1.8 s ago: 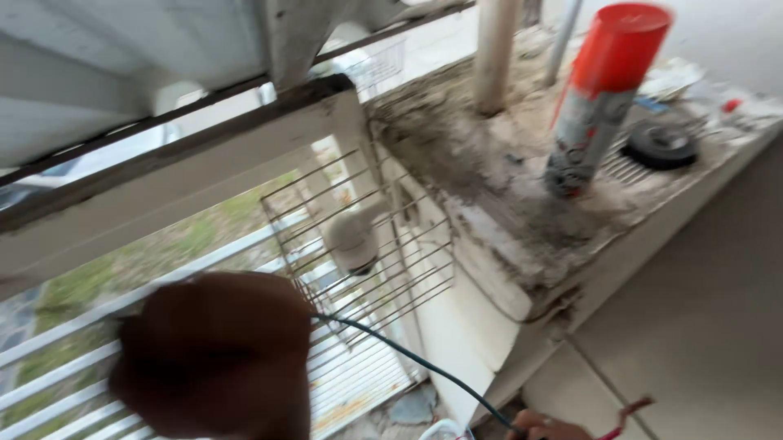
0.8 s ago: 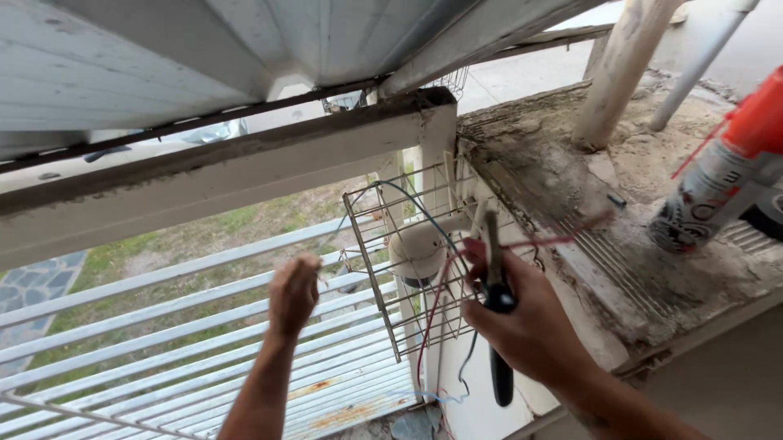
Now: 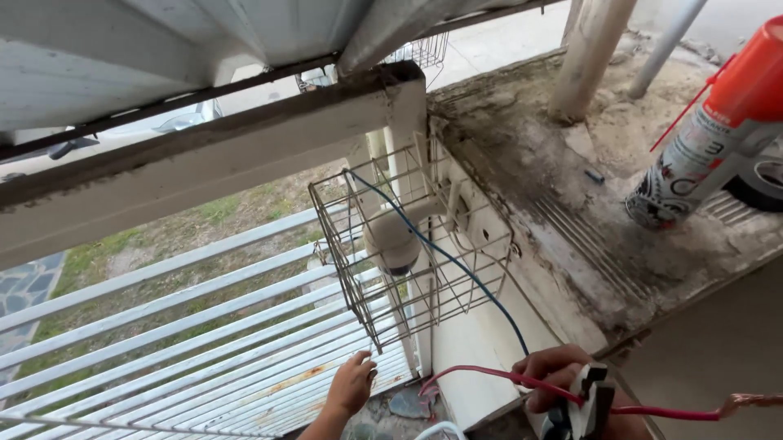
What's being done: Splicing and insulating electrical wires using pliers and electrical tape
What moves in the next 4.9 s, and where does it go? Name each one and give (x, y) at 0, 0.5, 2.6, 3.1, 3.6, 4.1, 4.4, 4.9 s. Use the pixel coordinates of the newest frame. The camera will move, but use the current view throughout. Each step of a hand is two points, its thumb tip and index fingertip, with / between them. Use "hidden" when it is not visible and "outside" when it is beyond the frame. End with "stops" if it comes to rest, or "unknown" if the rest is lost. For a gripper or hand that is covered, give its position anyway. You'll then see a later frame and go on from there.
black-handled pliers: (585, 409) (573, 420) outside outside outside outside outside outside
red wire: (557, 391) (557, 380) hidden (540, 401) (604, 367) (599, 317) (667, 352) (722, 416)
left hand: (374, 373)/(374, 368) (402, 428)/(409, 425) unknown
right hand: (541, 393)/(532, 390) (538, 430)/(534, 399) outside outside outside outside outside outside

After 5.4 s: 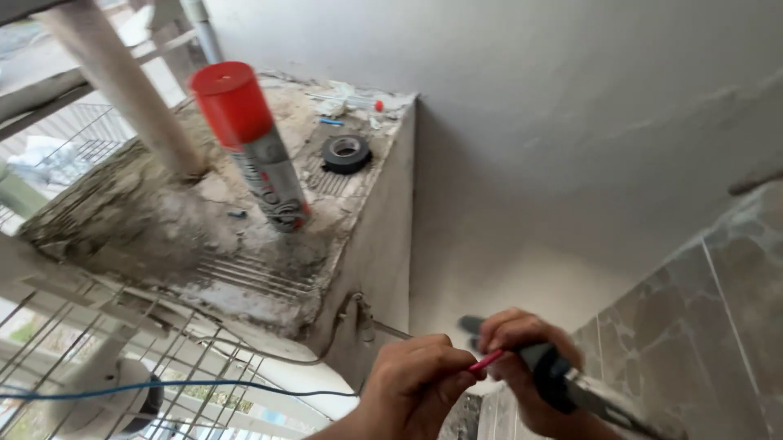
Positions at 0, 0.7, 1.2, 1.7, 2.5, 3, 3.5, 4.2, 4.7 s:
black-handled pliers: (563, 383) (539, 381) (481, 357) (475, 360) (475, 367) (480, 368) (474, 368) (468, 381) (458, 381)
red wire: (477, 365) (438, 346) (447, 370) (453, 382) (456, 395) (456, 395) (449, 394) (450, 403) (431, 411)
left hand: (478, 374)/(478, 371) (420, 350)/(441, 373) (431, 376)/(454, 374) (440, 386)/(458, 384) (442, 395)/(453, 394) (445, 398)/(452, 395) (442, 392)/(445, 394) (437, 407)/(446, 409) (415, 414)/(418, 418)
right hand: (494, 356)/(495, 351) (488, 370)/(490, 337) (473, 353)/(471, 294) (474, 361)/(468, 298) (487, 358)/(472, 317) (498, 352)/(480, 312) (491, 357)/(477, 322) (465, 372)/(466, 342) (475, 353)/(473, 353)

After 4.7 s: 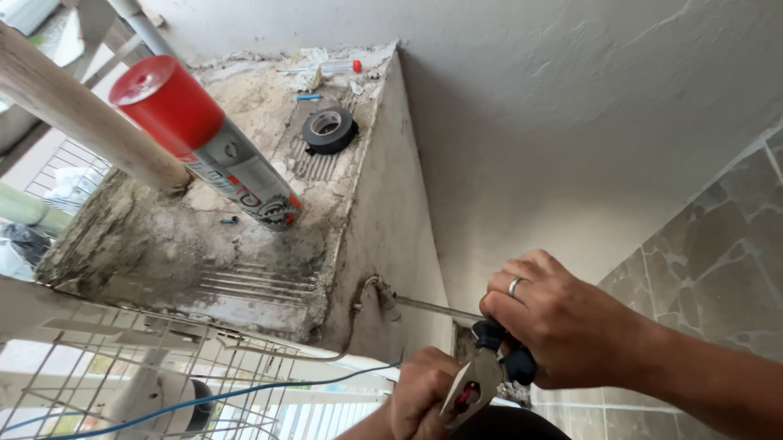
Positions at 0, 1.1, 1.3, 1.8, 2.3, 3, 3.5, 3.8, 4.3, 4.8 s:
black-handled pliers: (492, 357) (492, 366) (492, 368) (484, 358) (497, 325) (552, 317) (490, 314) (482, 318) (492, 366) (530, 382)
red wire: (465, 398) (470, 413) (470, 411) (458, 402) (443, 360) (437, 357) (380, 367) (379, 372) (417, 432) outside
left hand: (447, 406)/(453, 404) (448, 411)/(466, 404) (445, 421)/(463, 406) (453, 413)/(446, 416) (431, 361)/(463, 363) (464, 365)/(466, 343) (404, 361)/(401, 336) (404, 364)/(400, 337) (419, 434)/outside outside
right hand: (506, 325)/(504, 325) (501, 334)/(481, 315) (491, 346)/(489, 328) (499, 309)/(510, 317) (479, 355)/(464, 328) (553, 312)/(535, 278) (520, 303)/(488, 268) (509, 302)/(496, 284) (506, 315)/(519, 322) (551, 398)/(553, 375)

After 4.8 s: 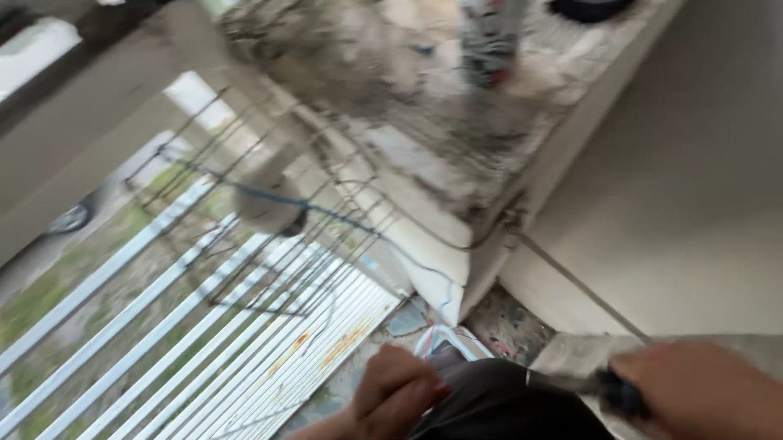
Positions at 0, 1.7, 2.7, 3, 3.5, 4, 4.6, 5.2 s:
black-handled pliers: (602, 386) (634, 330) (502, 129) (438, 102) (403, 129) (715, 378) (722, 396) (682, 387)
red wire: (439, 390) (448, 378) (467, 329) (447, 322) (442, 313) (588, 312) (754, 326) (778, 318)
left hand: (448, 393)/(437, 382) (431, 343)/(435, 363) (448, 320)/(448, 338) (435, 315)/(436, 333) (421, 302)/(426, 321) (560, 304)/(579, 319) (756, 311)/(732, 319) (768, 314)/(751, 327)
right hand: (618, 414)/(632, 396) (659, 351)/(670, 328) (585, 134)/(540, 67) (470, 127)/(465, 40) (422, 166)/(431, 110) (677, 378)/(646, 327) (691, 395)/(708, 364) (650, 390)/(630, 375)

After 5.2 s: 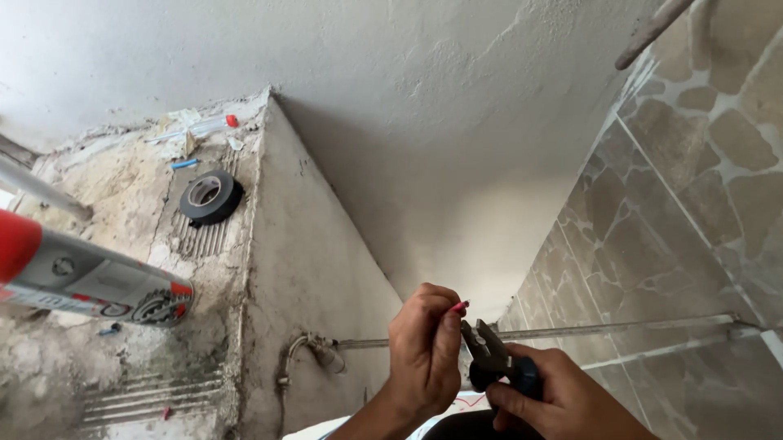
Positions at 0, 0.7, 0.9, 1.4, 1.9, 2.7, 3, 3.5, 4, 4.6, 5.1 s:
black-handled pliers: (498, 364) (507, 368) (505, 372) (506, 369) (509, 357) (551, 396) (551, 416) (565, 412) (594, 388) (573, 373) (566, 371)
red wire: (459, 308) (458, 330) (454, 340) (469, 343) (465, 345) (508, 349) (518, 385) (539, 357) (521, 364) (511, 372) (488, 390)
left hand: (448, 315)/(459, 320) (450, 336)/(458, 339) (446, 343)/(456, 345) (464, 340)/(464, 353) (457, 354)/(445, 380) (490, 399)/(516, 334) (526, 344)/(537, 361) (528, 360)/(536, 367) (509, 371)/(489, 391) (508, 376)/(500, 374) (481, 406)/(487, 391)
right hand: (484, 389)/(474, 385) (490, 385)/(488, 360) (488, 392)/(487, 369) (485, 387)/(493, 380) (521, 370)/(518, 341) (568, 432)/(541, 438) outside (589, 427)/outside (564, 391)/(560, 348) (521, 363)/(532, 362) (528, 387)/(524, 361)

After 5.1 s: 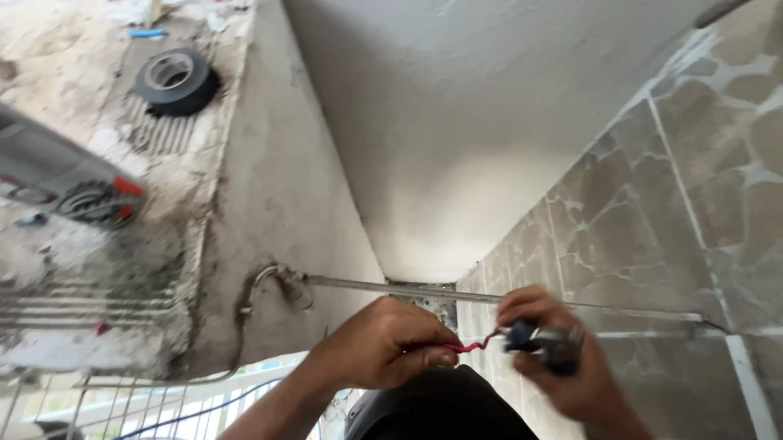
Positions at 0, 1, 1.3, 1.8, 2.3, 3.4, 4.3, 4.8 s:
black-handled pliers: (544, 342) (482, 352) (486, 351) (486, 369) (454, 375) (421, 409) (400, 403) (474, 252)
red wire: (462, 348) (462, 380) (459, 384) (446, 398) (403, 417) (300, 413) outside hidden
left hand: (456, 364)/(462, 350) (452, 375)/(435, 364) (453, 374)/(437, 369) (460, 422)/(454, 396) (409, 430)/outside outside outside (396, 413)/(398, 416)
right hand: (502, 352)/(503, 326) (480, 357)/(473, 301) (486, 348)/(479, 300) (464, 377)/(473, 336) (448, 360)/(453, 339) (412, 359)/(425, 342) (377, 439)/(373, 411) (457, 305)/(462, 269)

